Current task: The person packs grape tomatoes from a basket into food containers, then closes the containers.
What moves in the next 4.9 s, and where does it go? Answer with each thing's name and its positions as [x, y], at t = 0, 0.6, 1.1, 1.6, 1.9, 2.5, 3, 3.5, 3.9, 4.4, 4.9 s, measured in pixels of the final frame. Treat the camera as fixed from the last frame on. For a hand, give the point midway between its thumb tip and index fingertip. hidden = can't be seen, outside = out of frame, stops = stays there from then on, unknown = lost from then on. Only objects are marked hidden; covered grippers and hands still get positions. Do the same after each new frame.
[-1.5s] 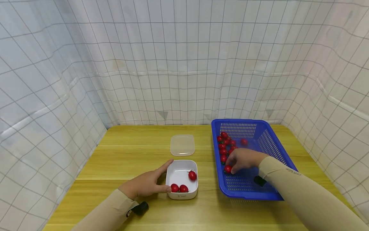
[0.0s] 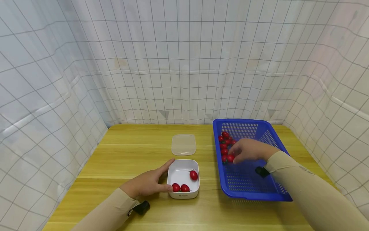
red grape tomato: [231, 158] [228, 150] [218, 150] [201, 158] [194, 161] [188, 167] [187, 179] stops
right hand: [225, 160] [222, 152] [211, 152] [196, 160] [188, 164] [183, 166] [195, 152] [219, 143] [231, 140] [238, 140] [242, 141]

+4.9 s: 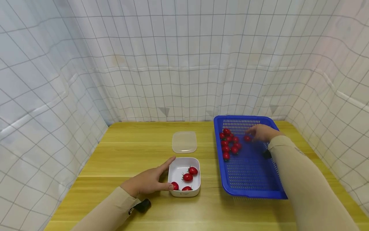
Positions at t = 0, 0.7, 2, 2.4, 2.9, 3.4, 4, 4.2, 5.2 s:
red grape tomato: [247, 139] [245, 139] [241, 133] [228, 132] [205, 145] [192, 157] [181, 187] stops
right hand: [243, 138] [240, 141] [234, 135] [221, 134] [199, 147] [185, 160] [182, 159] [188, 150] [233, 134]

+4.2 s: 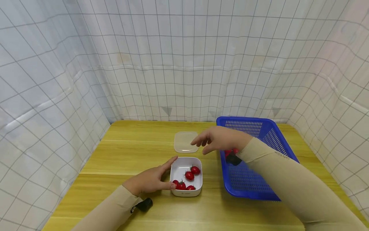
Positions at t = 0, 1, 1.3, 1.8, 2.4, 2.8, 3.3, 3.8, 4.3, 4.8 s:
right hand: [191, 149] [235, 135] [235, 137] [232, 141] [231, 142] [231, 142] [231, 142] [233, 143] [230, 145] [230, 145]

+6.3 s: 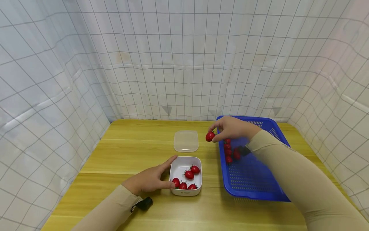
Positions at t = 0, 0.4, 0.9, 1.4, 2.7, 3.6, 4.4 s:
red grape tomato: [210, 136] [198, 146] [194, 152] [190, 178] stops
right hand: [205, 139] [193, 149] [188, 154] [188, 152] [226, 131] [225, 137] [226, 139]

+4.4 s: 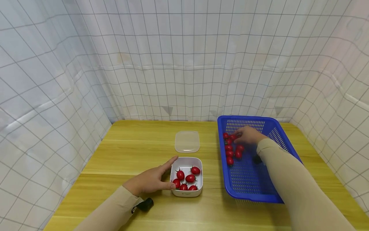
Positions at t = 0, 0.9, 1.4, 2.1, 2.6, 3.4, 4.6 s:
red grape tomato: [234, 137] [234, 129] [220, 127] [199, 147] [196, 153] [198, 178] [198, 178]
right hand: [228, 139] [228, 131] [214, 130] [193, 150] [189, 157] [190, 155] [235, 136]

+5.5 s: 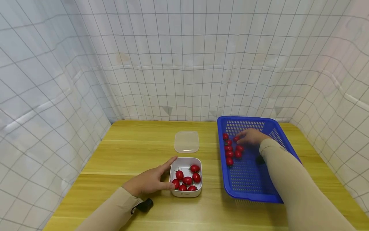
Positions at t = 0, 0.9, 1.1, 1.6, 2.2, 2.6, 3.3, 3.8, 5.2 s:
red grape tomato: [236, 138] [236, 139] [236, 139] [236, 139] [235, 130] [217, 127] [189, 160] [188, 186] [188, 186]
right hand: [231, 141] [230, 141] [230, 141] [230, 141] [229, 132] [210, 130] [183, 163] [183, 157] [233, 147]

